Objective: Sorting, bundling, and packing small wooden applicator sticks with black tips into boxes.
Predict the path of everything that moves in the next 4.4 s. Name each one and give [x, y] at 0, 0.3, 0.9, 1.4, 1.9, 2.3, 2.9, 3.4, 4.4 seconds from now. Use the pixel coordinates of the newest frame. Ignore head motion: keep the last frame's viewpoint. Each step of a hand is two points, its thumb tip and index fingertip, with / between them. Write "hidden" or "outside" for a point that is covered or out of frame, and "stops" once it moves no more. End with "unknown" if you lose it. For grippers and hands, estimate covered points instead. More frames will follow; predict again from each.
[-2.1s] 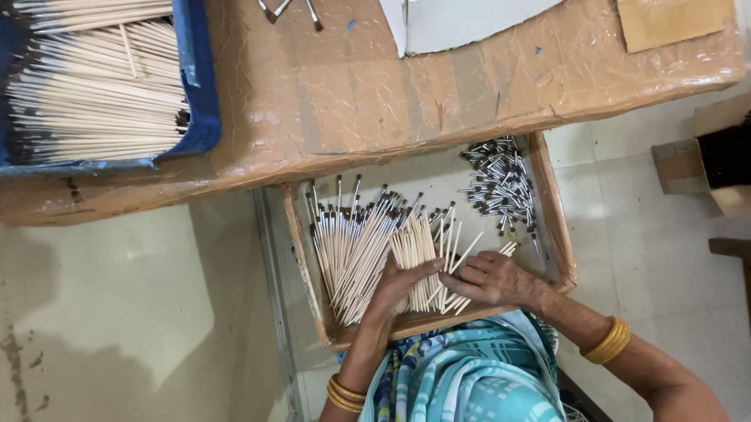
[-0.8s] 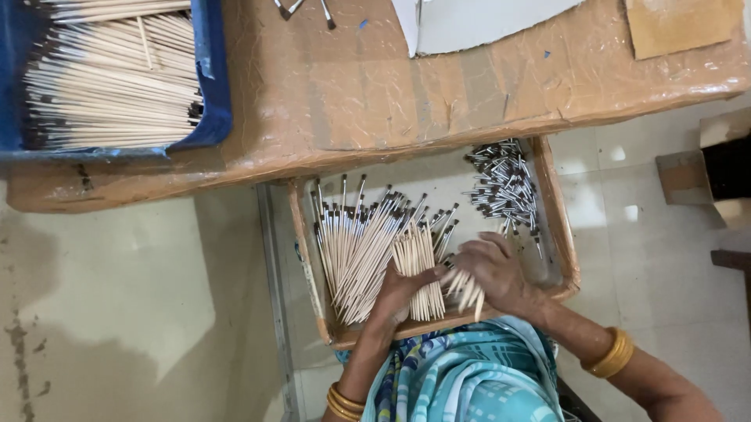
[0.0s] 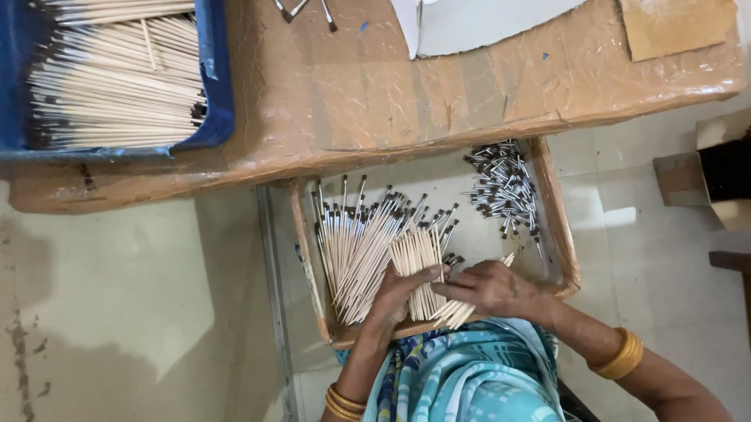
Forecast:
bundle of plain wooden sticks: [473, 294] [473, 290] [474, 252] [468, 295] [469, 292] [466, 292] [460, 254] [480, 260] [472, 299]
right hand: [457, 300]/[440, 282] [464, 296]/[436, 282] [465, 257]/[462, 260] [459, 285]/[445, 261] [464, 296]/[436, 279] [460, 297]/[431, 282] [446, 257]/[450, 249] [469, 266]/[461, 266] [467, 291]/[452, 276]

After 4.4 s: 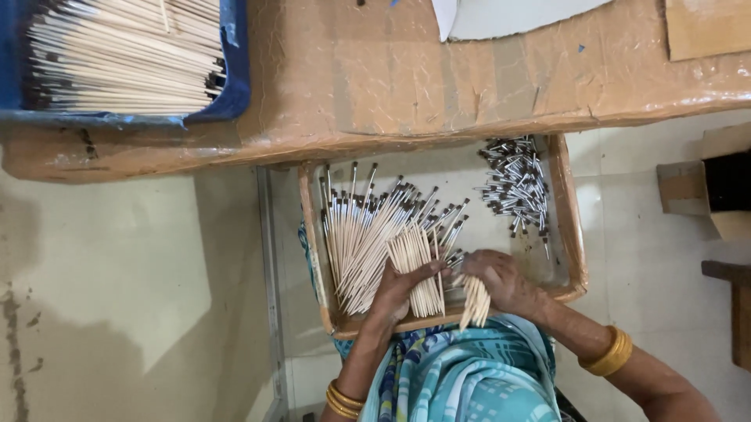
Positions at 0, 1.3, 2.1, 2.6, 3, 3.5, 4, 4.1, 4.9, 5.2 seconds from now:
bundle of plain wooden sticks: [475, 294] [507, 241] [474, 253] [465, 279] [461, 306] [471, 259] [481, 260] [489, 262] [459, 290] [460, 295]
right hand: [470, 286]/[457, 270] [490, 240]/[481, 251] [456, 260]/[454, 249] [468, 271]/[455, 267] [461, 302]/[441, 285] [444, 275]/[450, 255] [468, 267]/[466, 257] [470, 273]/[467, 267] [464, 289]/[452, 264] [457, 299]/[435, 276]

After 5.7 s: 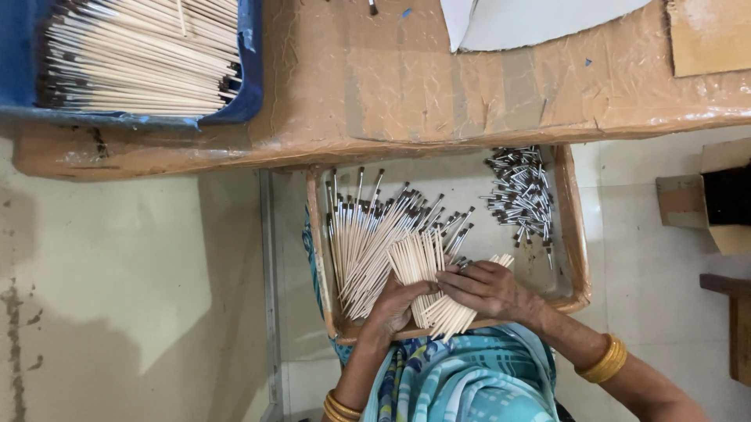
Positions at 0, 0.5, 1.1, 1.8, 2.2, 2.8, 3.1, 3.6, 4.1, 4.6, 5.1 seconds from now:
bundle of plain wooden sticks: [467, 300] [475, 263] [499, 252] [490, 249] [490, 266] [468, 260] [472, 259] [472, 287] [476, 297] [465, 267] [465, 267]
right hand: [457, 294]/[445, 282] [450, 268]/[448, 257] [475, 262]/[471, 258] [468, 262]/[464, 255] [474, 276]/[473, 271] [446, 267]/[444, 256] [450, 265]/[447, 254] [463, 291]/[448, 271] [459, 289]/[450, 280] [445, 276]/[438, 257] [445, 273]/[441, 260]

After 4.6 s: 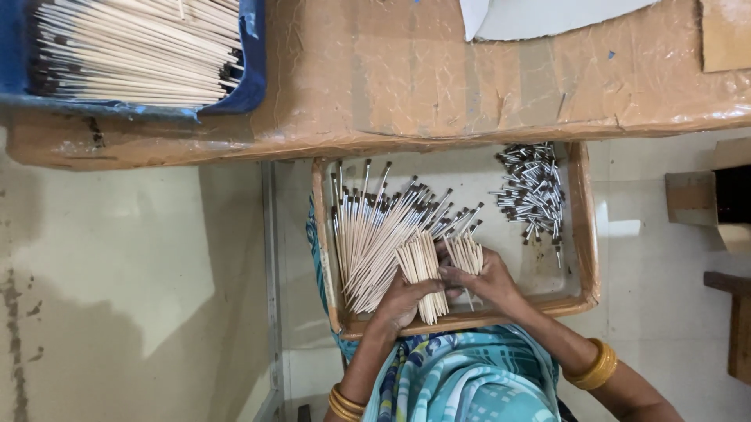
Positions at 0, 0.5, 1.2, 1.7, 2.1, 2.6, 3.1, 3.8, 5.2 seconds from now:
bundle of plain wooden sticks: [467, 263] [468, 263] [473, 261] [480, 250] [469, 282] [488, 271] [487, 264] [486, 253] [463, 265]
left hand: [442, 285]/[442, 247] [439, 278]/[426, 256] [439, 275]/[436, 253] [441, 277]/[435, 259] [428, 281]/[421, 258] [427, 274]/[429, 249] [433, 275]/[434, 261] [436, 272]/[440, 257] [440, 282]/[433, 257]
right hand: [446, 271]/[440, 252] [447, 269]/[443, 255] [452, 263]/[449, 253] [462, 252]/[457, 250] [461, 280]/[439, 262] [474, 279]/[469, 264] [466, 273]/[466, 263] [471, 255]/[461, 248] [442, 269]/[439, 258]

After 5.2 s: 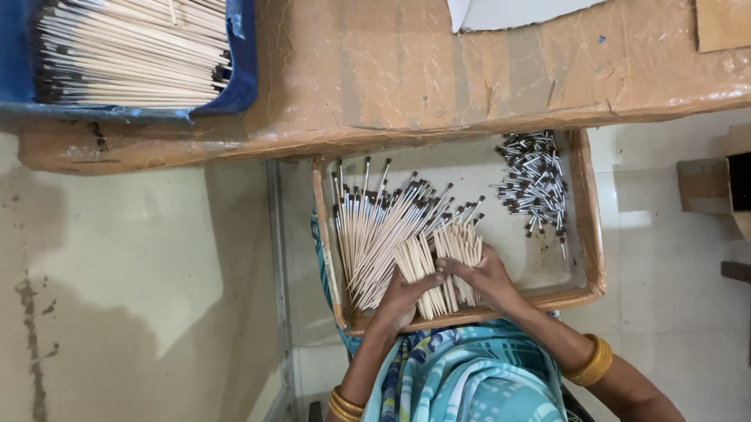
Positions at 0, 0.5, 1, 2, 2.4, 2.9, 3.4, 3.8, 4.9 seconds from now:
bundle of plain wooden sticks: [462, 260] [465, 265] [461, 259] [466, 263] [462, 261] [476, 262] [469, 259] [483, 266] [464, 266]
right hand: [442, 264]/[439, 254] [454, 269]/[449, 243] [446, 268]/[445, 256] [447, 278]/[446, 256] [442, 265]/[439, 253] [458, 273]/[449, 251] [445, 267]/[441, 255] [467, 279]/[462, 264] [444, 279]/[441, 257]

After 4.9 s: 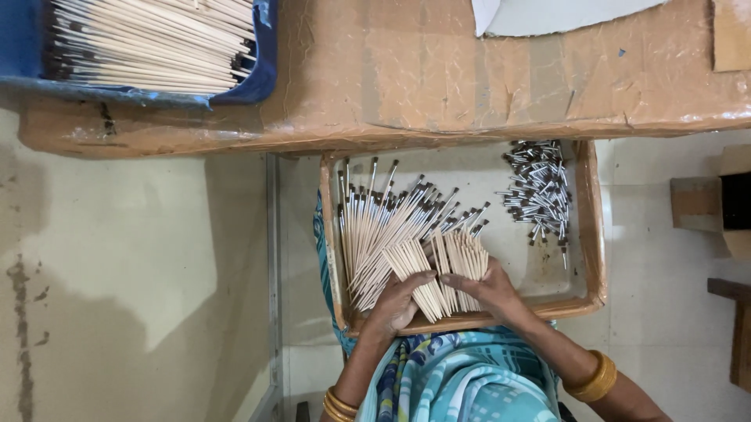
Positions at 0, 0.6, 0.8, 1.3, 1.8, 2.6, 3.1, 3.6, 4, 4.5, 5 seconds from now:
bundle of plain wooden sticks: [464, 268] [471, 267] [472, 268] [473, 266] [477, 270] [467, 300] [467, 292] [463, 265] [477, 255] [484, 267] [462, 268]
left hand: [430, 276]/[426, 258] [436, 276]/[425, 257] [433, 274]/[430, 263] [431, 275]/[429, 262] [433, 276]/[434, 257] [432, 276]/[447, 251] [433, 285]/[441, 254] [439, 285]/[439, 253] [437, 279]/[440, 245] [433, 283]/[446, 253] [431, 284]/[434, 256]
right hand: [443, 281]/[441, 259] [450, 278]/[448, 260] [449, 278]/[449, 262] [452, 276]/[451, 255] [455, 279]/[451, 253] [452, 310]/[444, 277] [465, 292]/[444, 278] [444, 272]/[441, 259] [457, 261]/[455, 248] [468, 283]/[466, 263] [446, 282]/[441, 261]

